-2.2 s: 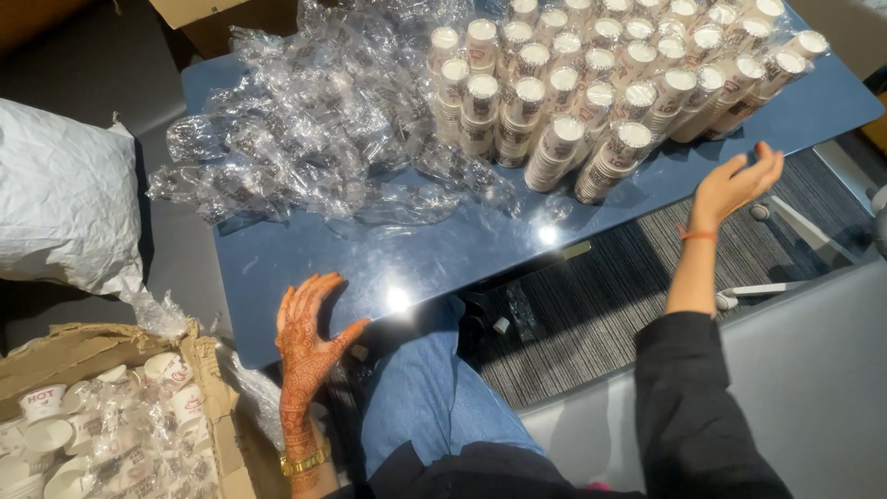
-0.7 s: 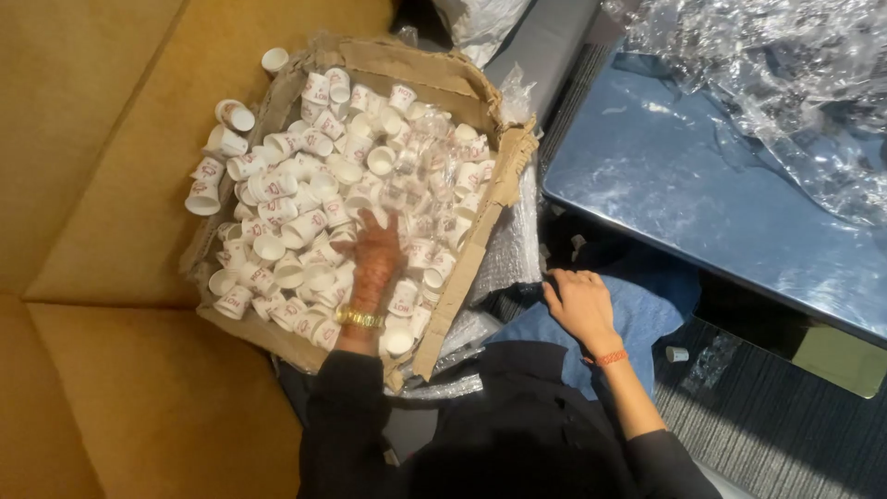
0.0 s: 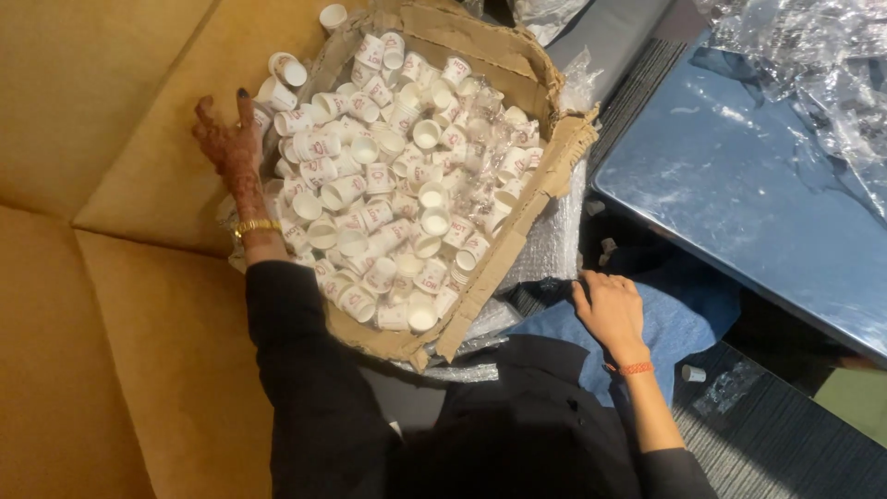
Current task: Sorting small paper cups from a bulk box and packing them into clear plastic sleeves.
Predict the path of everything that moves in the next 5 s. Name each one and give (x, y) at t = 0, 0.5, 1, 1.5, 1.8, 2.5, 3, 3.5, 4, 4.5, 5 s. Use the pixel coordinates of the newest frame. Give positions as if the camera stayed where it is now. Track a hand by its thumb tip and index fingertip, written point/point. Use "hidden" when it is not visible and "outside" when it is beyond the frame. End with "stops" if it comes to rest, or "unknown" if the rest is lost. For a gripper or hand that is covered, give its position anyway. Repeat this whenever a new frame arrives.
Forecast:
pair of white paper cups: (296, 140) (337, 145) hidden hidden hidden hidden hidden hidden hidden hidden hidden
short stack of nested paper cups: hidden hidden hidden hidden hidden hidden hidden (441, 213) (566, 258) (598, 250) (598, 247)
left hand: (284, 106)/(259, 91) (298, 108)/(305, 108) (302, 35)/(283, 24) (324, 29)/(299, 15) (400, 19)/outside (334, 151)/(315, 128) (444, 168)/(420, 126) (434, 242)/(444, 189) (551, 274)/(549, 253) (592, 246)/(597, 249) (576, 233)/(588, 258)
right hand: (575, 284)/(583, 275) (577, 284)/(588, 280) (581, 284)/(593, 279) (583, 282)/(594, 276) (583, 287)/(592, 273) (580, 292)/(589, 278) (586, 297)/(594, 290) (589, 298)/(593, 291) (590, 309)/(620, 280) (773, 227)/(854, 200) (630, 280)/(693, 238)

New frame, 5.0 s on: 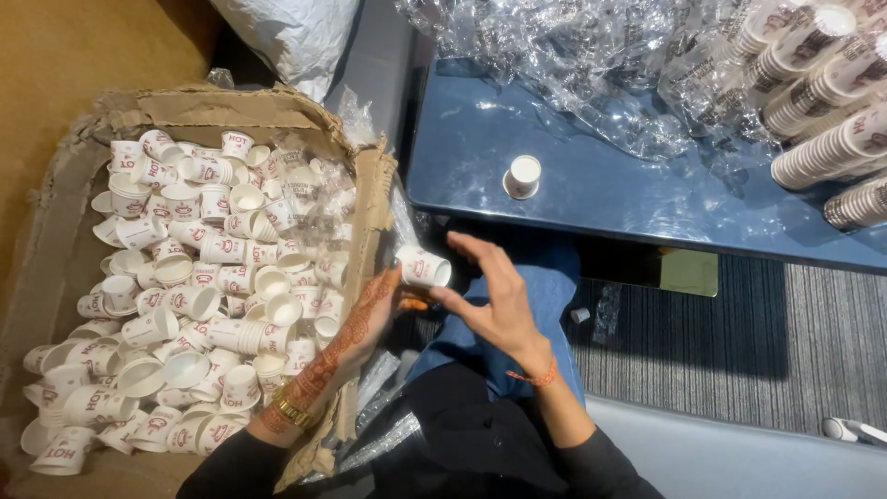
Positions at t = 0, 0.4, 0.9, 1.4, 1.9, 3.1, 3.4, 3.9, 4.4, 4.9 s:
short stack of nested paper cups: (423, 268) (415, 265) (421, 271) (418, 265) (413, 266) (427, 273) (425, 278) (413, 266) (421, 275) (427, 287)
small white paper cup: hidden hidden hidden hidden (473, 237) (501, 172) (501, 172) (501, 172) hidden hidden
small white paper cup: hidden hidden hidden hidden hidden hidden hidden (469, 235) (502, 169) (503, 168)
left hand: (398, 265)/(422, 280) (390, 261)/(419, 281) (398, 271)/(423, 285) (391, 268)/(420, 273) (390, 267)/(415, 271) (401, 278)/(405, 275) (401, 278)/(415, 283) (390, 270)/(417, 282) (395, 273)/(421, 299) (430, 294)/(420, 266)
right hand: (443, 282)/(465, 229) (513, 197)/(535, 182) (468, 246)/(484, 217) (454, 276)/(459, 245) (466, 254)/(489, 212) (469, 229)/(499, 191) (423, 304)/(430, 260) (461, 260)/(474, 214) (490, 187)/(506, 146) (473, 266)/(477, 247)

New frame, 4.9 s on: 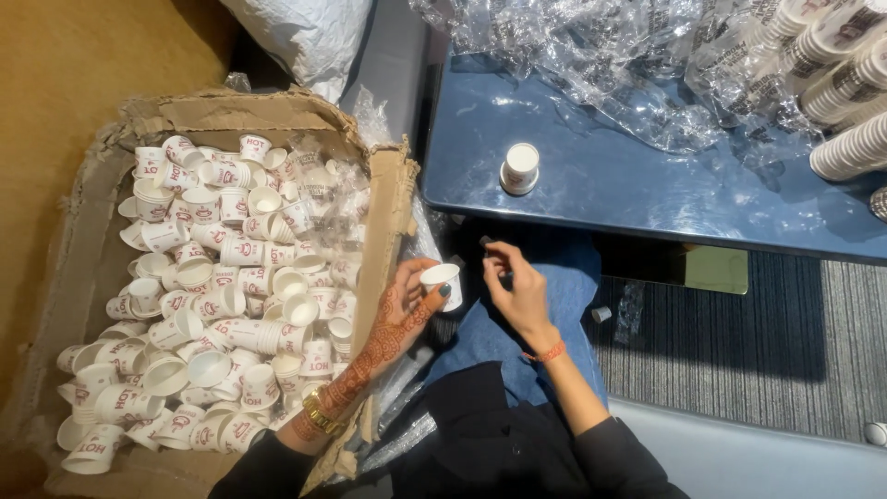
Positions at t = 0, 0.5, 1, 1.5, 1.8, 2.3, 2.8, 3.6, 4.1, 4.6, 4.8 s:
short stack of nested paper cups: (442, 286) (473, 170) (511, 171) (500, 177) (500, 177) (500, 177) (500, 177) (500, 177) hidden hidden hidden
small white paper cup: hidden hidden hidden hidden hidden hidden (283, 238) (451, 148) (491, 172) stops
left hand: (445, 293)/(434, 265) (488, 193)/(470, 151) (502, 173)/(512, 155) (425, 167)/(400, 111) (279, 212)/(268, 202) (319, 247)/(300, 240) (281, 223)/(273, 226) (470, 150)/(453, 114) (514, 188)/(514, 164) (301, 172)/(296, 162) (281, 224)/(268, 211)
right hand: (488, 264)/(492, 245) (485, 277)/(486, 262) (491, 282)/(489, 267) (484, 288)/(480, 277) (479, 291)/(476, 282) (478, 291)/(475, 283) (479, 291)/(476, 283) (479, 290)/(476, 282) (479, 292)/(480, 286) (475, 295)/(472, 290) (475, 295)/(471, 290)

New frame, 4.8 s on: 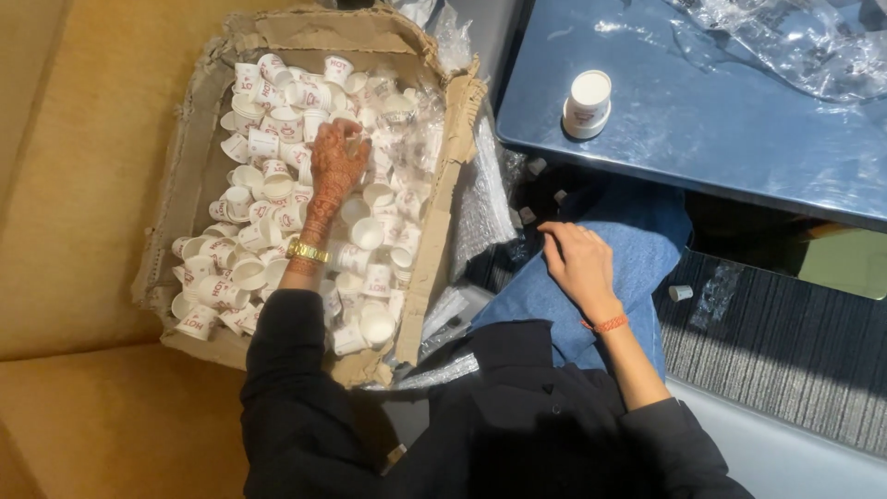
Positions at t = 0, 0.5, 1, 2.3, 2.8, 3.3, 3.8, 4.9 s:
small white paper cup: hidden hidden (310, 116) (310, 112) (351, 102) (399, 91) (476, 88) (616, 70)
left hand: (365, 138)/(355, 125) (367, 149)/(342, 120) (331, 112)/(320, 105) (326, 126)/(309, 101) (342, 136)/(344, 106) (400, 108)/(423, 92) (488, 112)/(509, 96) (610, 103)/(623, 67)

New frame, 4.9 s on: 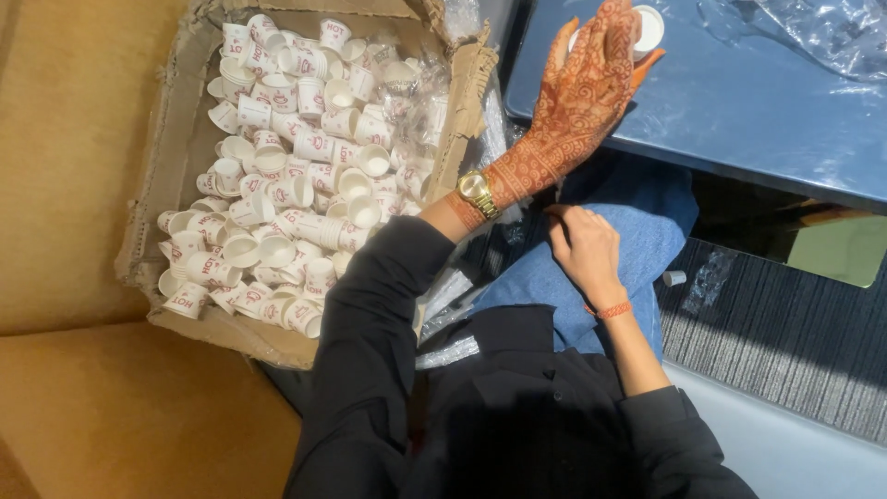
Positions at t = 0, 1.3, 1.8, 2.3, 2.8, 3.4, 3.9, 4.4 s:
small white paper cup: hidden hidden (374, 147) (363, 136) (432, 74) (651, 27) (633, 71) (633, 71)
left hand: (629, 69)/(648, 27) (647, 91)/(628, 33) (377, 149)/(365, 123) (380, 161)/(360, 134) (449, 92)/(430, 32) (648, 62)/outside (574, 87)/(564, 5) (376, 152)/(368, 121)

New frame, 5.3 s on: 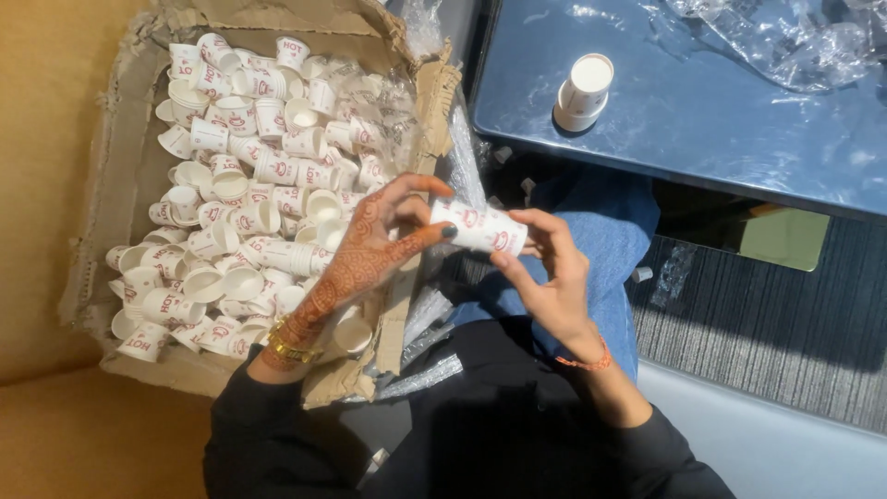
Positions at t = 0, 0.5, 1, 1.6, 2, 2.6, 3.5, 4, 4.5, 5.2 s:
short stack of nested paper cups: (464, 225) (442, 216) (444, 222) (447, 225) (425, 216) (440, 208) (600, 79) stops
small white paper cup: (504, 236) (585, 71) (579, 69) (578, 73) (578, 73) hidden hidden hidden hidden hidden
small white paper cup: hidden hidden hidden hidden (555, 118) (589, 80) hidden hidden hidden hidden
left hand: (447, 235)/(448, 197) (427, 225)/(423, 196) (429, 226)/(425, 204) (427, 225)/(423, 205) (417, 216)/(415, 202) (411, 227)/(431, 197) (349, 179)/(344, 153) (398, 229)/(373, 168) (401, 233)/(380, 171) (404, 222)/(375, 157)
right hand: (495, 255)/(517, 212) (575, 84)/(619, 40) (573, 87)/(588, 44) (445, 247)/(460, 168) (532, 150)/(561, 100) (498, 176)/(543, 108) (555, 123)/(624, 54) (500, 233)/(508, 203) (497, 237)/(502, 210) (497, 235)/(502, 213)

